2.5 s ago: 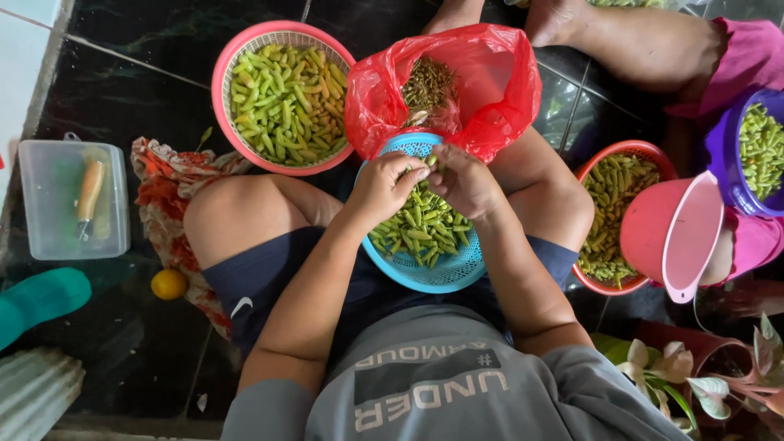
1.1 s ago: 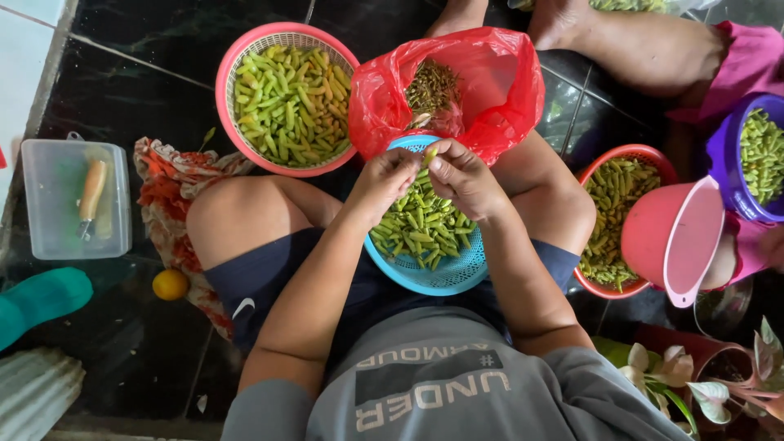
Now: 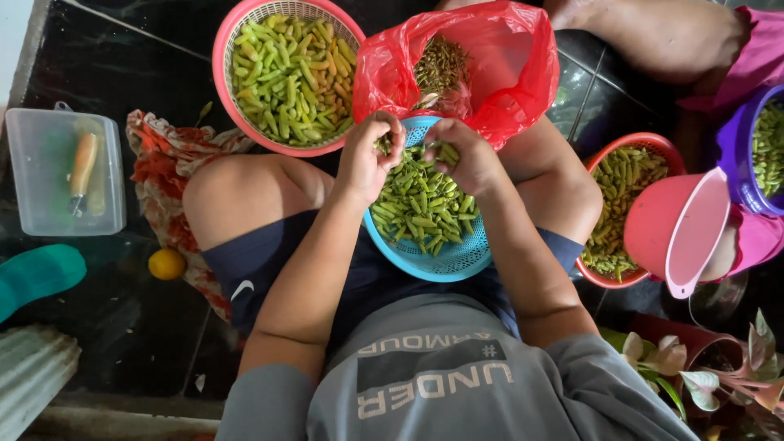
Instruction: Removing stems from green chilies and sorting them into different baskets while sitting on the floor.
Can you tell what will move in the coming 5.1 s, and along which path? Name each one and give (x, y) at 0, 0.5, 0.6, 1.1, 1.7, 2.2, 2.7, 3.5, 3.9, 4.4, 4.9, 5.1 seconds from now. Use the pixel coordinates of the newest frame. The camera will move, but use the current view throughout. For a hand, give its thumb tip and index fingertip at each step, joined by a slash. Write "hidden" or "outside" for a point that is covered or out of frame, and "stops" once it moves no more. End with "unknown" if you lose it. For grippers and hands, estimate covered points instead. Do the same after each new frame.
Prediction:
left hand: (392, 119)/(399, 127) (393, 129)/(400, 129) (402, 129)/(409, 133) (429, 143)/(431, 164) (426, 144)/(427, 158) (392, 131)/(400, 130) (401, 137)/(412, 135) (440, 152)/(438, 157) (390, 124)/(397, 139) (394, 122)/(400, 134) (432, 148)/(431, 144) (433, 144)/(431, 148)
right hand: (444, 132)/(436, 130) (410, 153)/(412, 148) (424, 147)/(420, 146) (432, 147)/(434, 143) (455, 137)/(451, 141) (410, 150)/(411, 147) (422, 149)/(420, 149) (452, 126)/(451, 147) (465, 129)/(456, 134) (403, 155)/(407, 149) (439, 161)/(442, 150) (436, 164)/(440, 150)

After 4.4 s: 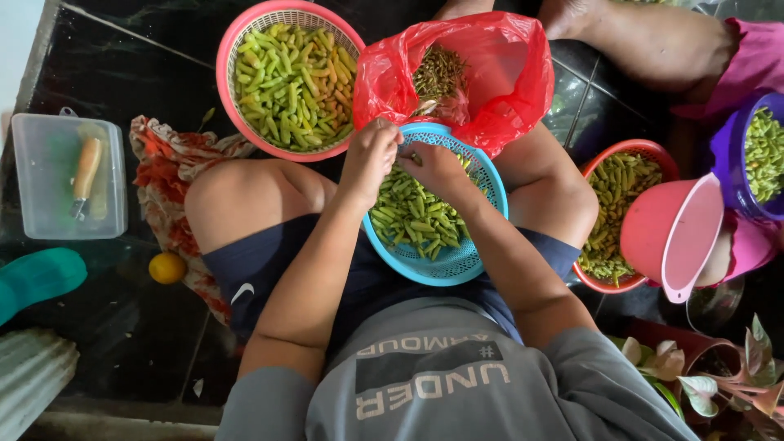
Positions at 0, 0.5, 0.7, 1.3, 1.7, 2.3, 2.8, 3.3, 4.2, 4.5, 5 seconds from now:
handful of green chilies: (456, 161) (455, 163) (455, 164) (443, 166) (448, 160) (456, 151) (463, 143) (478, 145) (468, 159) (465, 163) (460, 168)
left hand: (394, 129)/(400, 141) (431, 154)/(430, 151) (432, 151)/(430, 155) (396, 127)/(403, 132) (396, 135)/(404, 131) (404, 133)/(416, 129) (424, 141)/(426, 138) (443, 154)/(443, 158) (395, 129)/(399, 136) (395, 143)/(401, 144) (407, 149)/(418, 146)
right hand: (402, 161)/(405, 156) (437, 168)/(440, 157) (435, 170)/(439, 157) (442, 137)/(434, 147) (394, 161)/(408, 167) (399, 153)/(406, 154) (445, 143)/(439, 141) (462, 143)/(461, 142) (474, 125)/(460, 142) (424, 168)/(432, 169) (419, 173)/(425, 166)

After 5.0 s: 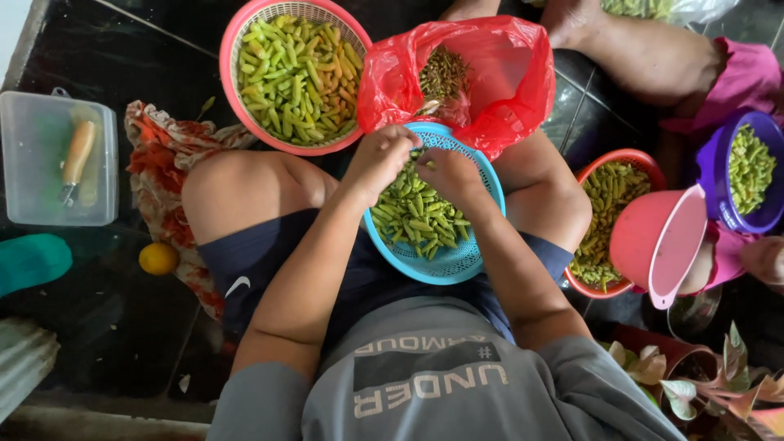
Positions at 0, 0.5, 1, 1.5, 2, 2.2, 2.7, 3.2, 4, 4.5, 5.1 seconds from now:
handful of green chilies: (459, 167) (454, 172) (462, 174) (471, 164) (449, 166) (443, 165) (452, 151) (448, 146) hidden hidden hidden
bunch of chili stems: hidden hidden hidden hidden hidden hidden hidden hidden (405, 155) (391, 144) (394, 142)
left hand: (409, 144)/(420, 142) (428, 162)/(422, 162) (429, 156)/(430, 167) (437, 170)/(440, 175) (442, 155)/(445, 154) (431, 145)/(431, 144) (429, 142)/(424, 149) (427, 133)/(425, 144) (409, 135)/(416, 140) (395, 129)/(406, 132) (422, 135)/(414, 145)
right hand: (416, 170)/(422, 164) (436, 178)/(440, 162) (441, 179)/(443, 165) (446, 172)/(452, 160) (463, 146)/(444, 151) (451, 148)/(437, 151) (439, 145)/(440, 146) (443, 139)/(441, 138) (338, 69)/(340, 38) (427, 121)/(421, 119) (425, 179)/(426, 164)

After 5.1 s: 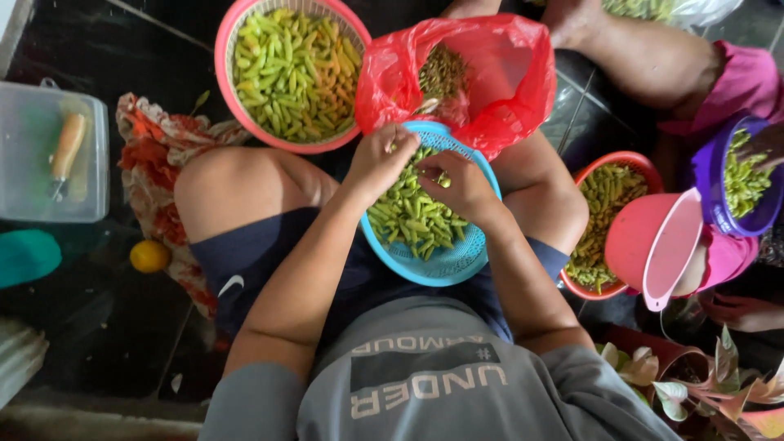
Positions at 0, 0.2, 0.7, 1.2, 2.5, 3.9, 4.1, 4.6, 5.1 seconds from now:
handful of green chilies: (442, 180) (442, 172) (440, 151) (451, 152) (447, 150) hidden hidden (428, 180) (433, 173)
left hand: (420, 140)/(411, 150) (438, 155)/(415, 151) (436, 151)/(434, 156) (400, 127)/(402, 136) (437, 163)/(437, 170) (411, 138)/(421, 147) (411, 137)/(419, 146) (407, 135)/(416, 140) (407, 133)/(416, 139)
right hand: (421, 184)/(422, 168) (439, 173)/(443, 157) (439, 164)/(445, 149) (471, 139)/(454, 140) (461, 139)/(460, 144) (389, 186)/(399, 179) (393, 190)/(401, 184) (429, 176)/(415, 164) (386, 187)/(395, 184)

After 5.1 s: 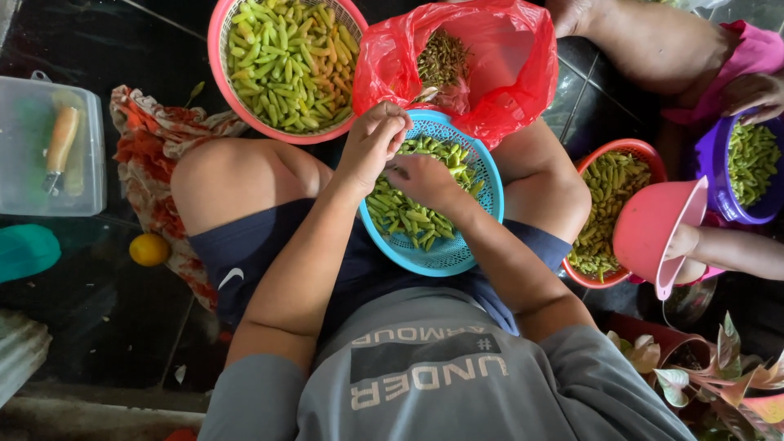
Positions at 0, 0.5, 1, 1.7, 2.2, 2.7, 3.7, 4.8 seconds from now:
handful of green chilies: (429, 160) (435, 153) (440, 145) (431, 146) (445, 152) (441, 143) (433, 125) hidden
bunch of chili stems: hidden hidden (404, 147) (393, 144) (385, 142) (383, 143) hidden hidden
left hand: (402, 120)/(411, 126) (402, 122)/(411, 128) (430, 154)/(428, 154) (426, 137)/(422, 146) (398, 114)/(400, 125) (395, 126)/(403, 127) (429, 148)/(429, 148) (422, 147)/(422, 156)
right hand: (383, 177)/(392, 172) (373, 192)/(378, 186) (441, 144)/(442, 151) (428, 154)/(432, 143) (461, 136)/(442, 132) (404, 177)/(411, 177) (439, 131)/(437, 141) (416, 176)/(417, 179)

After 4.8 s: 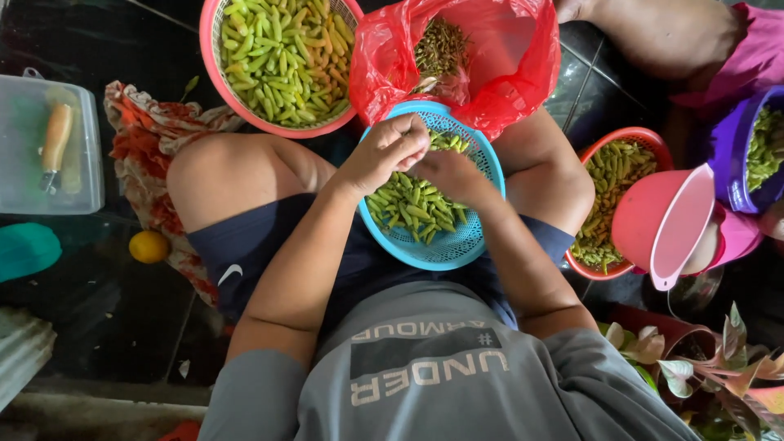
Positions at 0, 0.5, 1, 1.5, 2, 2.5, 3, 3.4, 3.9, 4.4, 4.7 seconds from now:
handful of green chilies: hidden hidden (447, 148) (453, 152) (452, 140) (460, 139) (464, 137) (456, 130) (445, 121) (445, 131) (449, 136)
bunch of chili stems: hidden hidden (417, 156) (411, 145) (404, 134) (398, 136) (391, 139) (384, 135) (392, 137) (399, 139) (403, 140)
left hand: (425, 137)/(425, 147) (409, 138)/(421, 144) (448, 171)/(436, 167) (431, 154)/(435, 156) (433, 134)/(434, 134) (426, 130)/(426, 129) (404, 122)/(409, 121) (391, 95)/(397, 127) (431, 127)/(429, 133) (438, 139)/(435, 144) (438, 140)/(433, 148)
right hand: (419, 167)/(420, 171) (417, 184)/(425, 173) (446, 156)/(448, 149) (445, 142)/(448, 141) (434, 144)/(440, 134) (435, 136)/(442, 129) (473, 114)/(464, 120) (409, 139)/(419, 140) (454, 119)/(443, 112) (458, 120)/(446, 117) (462, 117)/(442, 117)

